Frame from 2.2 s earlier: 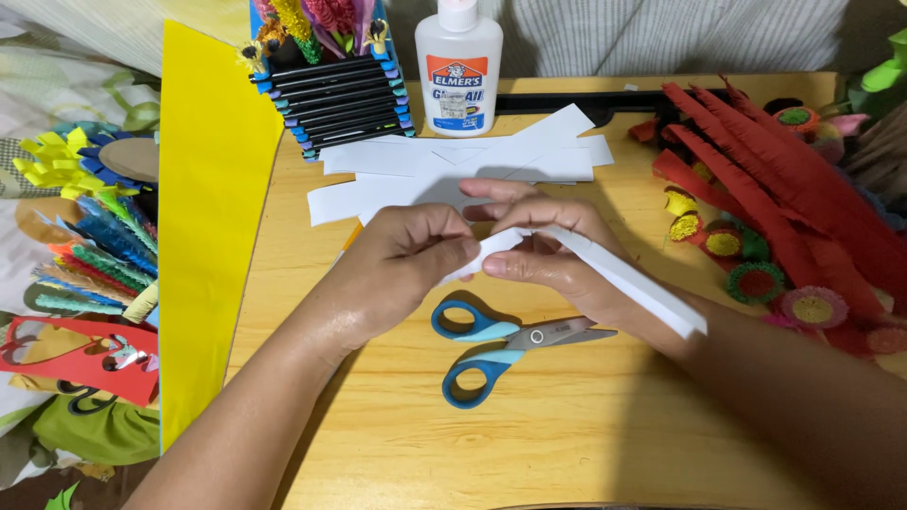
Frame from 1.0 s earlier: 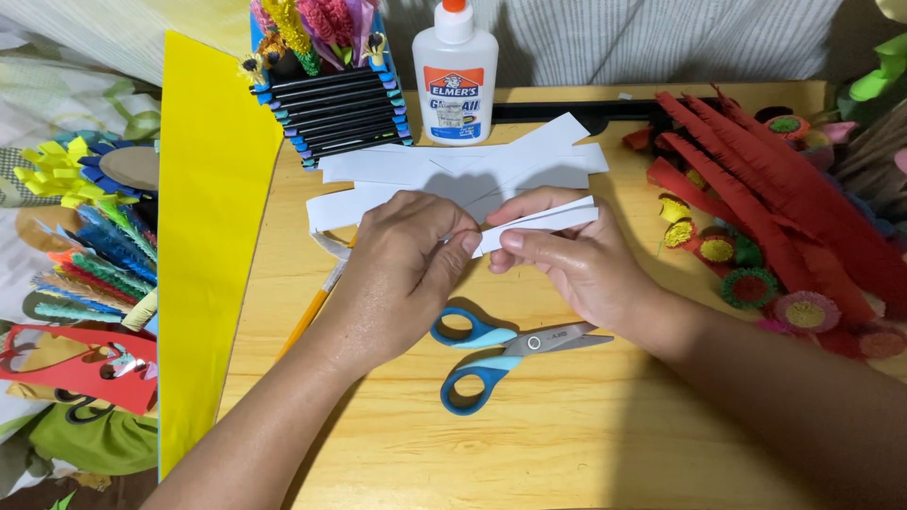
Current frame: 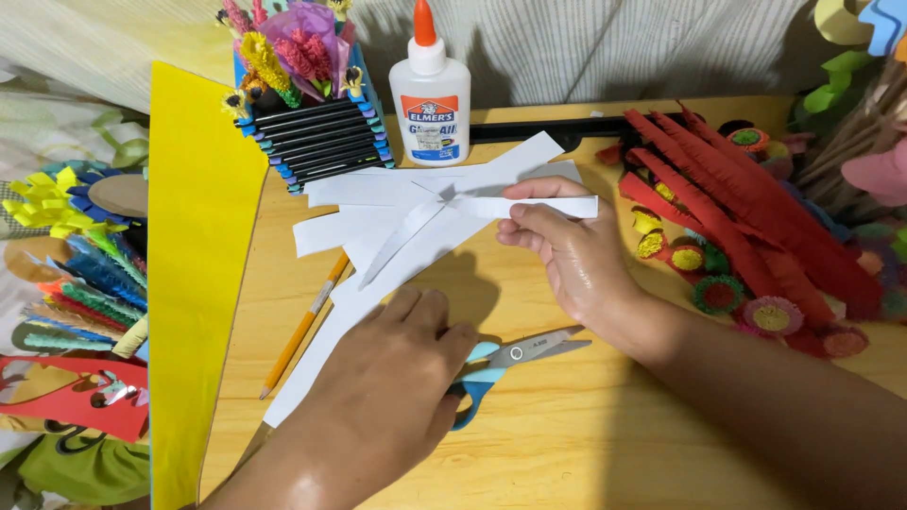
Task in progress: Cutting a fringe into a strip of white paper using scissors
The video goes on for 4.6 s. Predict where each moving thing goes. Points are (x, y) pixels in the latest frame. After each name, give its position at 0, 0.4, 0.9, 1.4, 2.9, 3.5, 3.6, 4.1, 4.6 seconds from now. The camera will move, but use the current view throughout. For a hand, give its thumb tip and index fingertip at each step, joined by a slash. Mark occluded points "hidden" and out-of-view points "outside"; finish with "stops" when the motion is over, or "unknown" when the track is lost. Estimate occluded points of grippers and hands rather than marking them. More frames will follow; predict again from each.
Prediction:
blue-handled scissors: (496, 358) (492, 357) (489, 288) (491, 283) stops
white paper strip: (479, 205) (484, 202) (506, 169) (526, 152) (493, 210) stops
left hand: (453, 399)/(456, 355) (465, 401)/(454, 352) (507, 363)/(454, 322) (492, 355)/(484, 321) (509, 332)/(483, 309) (502, 333)/(487, 311) (497, 332)/(491, 307) (513, 338)/(490, 315) (489, 340)/(485, 318)
right hand: (512, 210)/(511, 199) (529, 201)/(523, 192) (545, 176)/(537, 161) (557, 163)/(563, 150) (522, 221)/(536, 197) stops

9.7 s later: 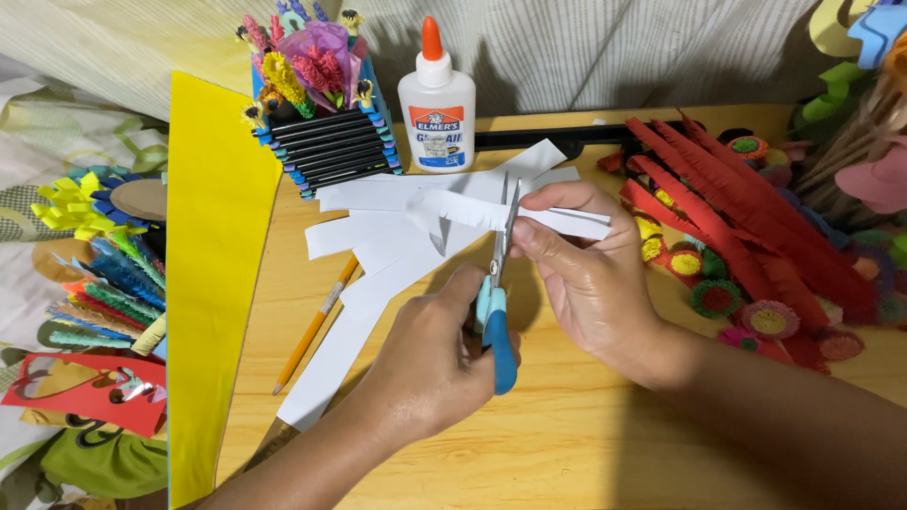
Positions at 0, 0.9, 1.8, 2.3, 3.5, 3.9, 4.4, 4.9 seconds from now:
white paper strip: (482, 214) (477, 214) (472, 214) (470, 214) (468, 208) (468, 203) (464, 207) (460, 207)
left hand: (509, 341)/(488, 321) (499, 340)/(483, 321) (498, 341)/(480, 325) (497, 339)/(481, 320) (489, 335)/(476, 318) (489, 331)/(478, 318) (486, 331)/(471, 321) (494, 340)/(474, 328)

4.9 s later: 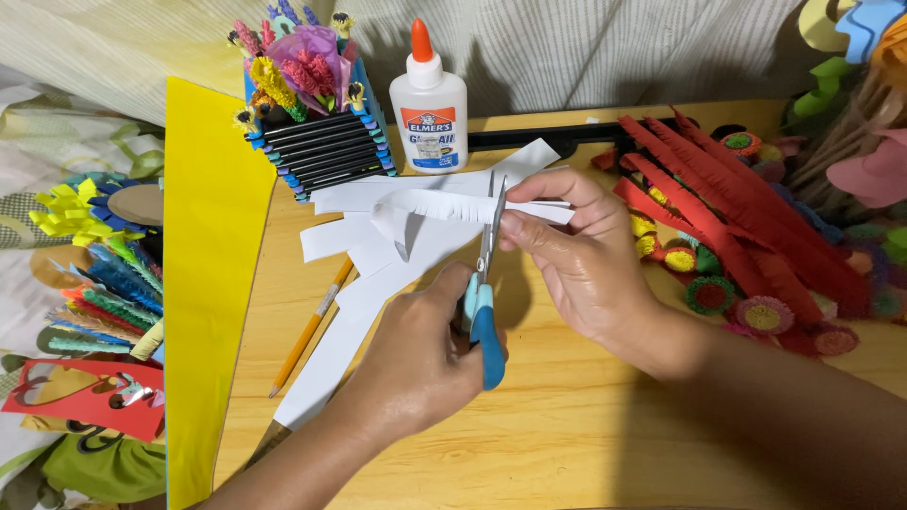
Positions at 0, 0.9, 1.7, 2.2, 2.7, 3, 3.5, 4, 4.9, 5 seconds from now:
white paper strip: (452, 207) (447, 205) (447, 196) (443, 196) (442, 202) (442, 203) (439, 200) (436, 196) (432, 204) (432, 205)

